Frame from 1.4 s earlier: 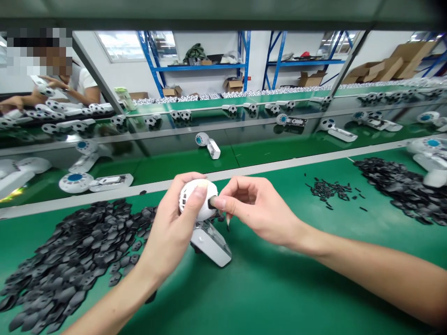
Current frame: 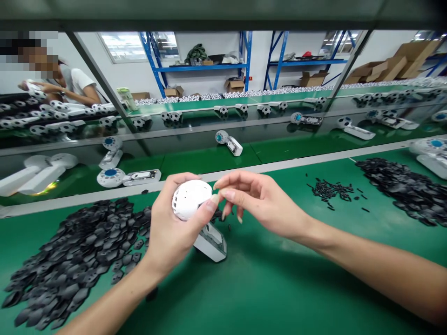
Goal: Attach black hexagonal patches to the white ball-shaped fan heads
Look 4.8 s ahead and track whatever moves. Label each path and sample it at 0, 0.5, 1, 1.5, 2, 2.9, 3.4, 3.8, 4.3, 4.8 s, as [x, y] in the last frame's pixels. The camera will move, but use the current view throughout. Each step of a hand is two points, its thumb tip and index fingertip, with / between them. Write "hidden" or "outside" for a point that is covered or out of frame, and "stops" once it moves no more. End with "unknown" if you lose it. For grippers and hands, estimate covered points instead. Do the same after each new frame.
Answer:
white handheld fan with ball-shaped head: [200, 220] [198, 222] [194, 214] [194, 213] [194, 210] [193, 212] [211, 242] [220, 248] [217, 242] [215, 244]
black hexagonal patch: hidden hidden hidden hidden [198, 195] hidden hidden [207, 199] stops
black hexagonal patch: hidden hidden hidden hidden hidden [217, 200] [208, 216] [209, 218] hidden hidden
left hand: [217, 195]/[200, 185] [216, 200]/[201, 189] [213, 190]/[197, 180] [214, 190]/[199, 180] [198, 172]/[197, 178] [212, 191]/[196, 183] [208, 186]/[206, 198] [215, 185]/[207, 205] [214, 187]/[210, 201] [221, 190]/[214, 200]
right hand: [218, 196]/[213, 195] [217, 198]/[212, 194] [226, 201]/[221, 199] [223, 220]/[226, 217] [224, 212]/[226, 213] [210, 202]/[215, 202] [208, 218]/[216, 223] [206, 221]/[218, 226] [197, 228]/[221, 215] [196, 233]/[227, 210]

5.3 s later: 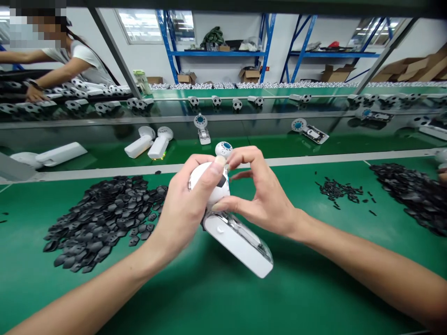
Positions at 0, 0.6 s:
black hexagonal patch: [221, 181] [231, 211]
left hand: [225, 158]/[222, 176] [225, 172]/[233, 193]
right hand: [207, 203]/[223, 170] [218, 191]/[201, 170]

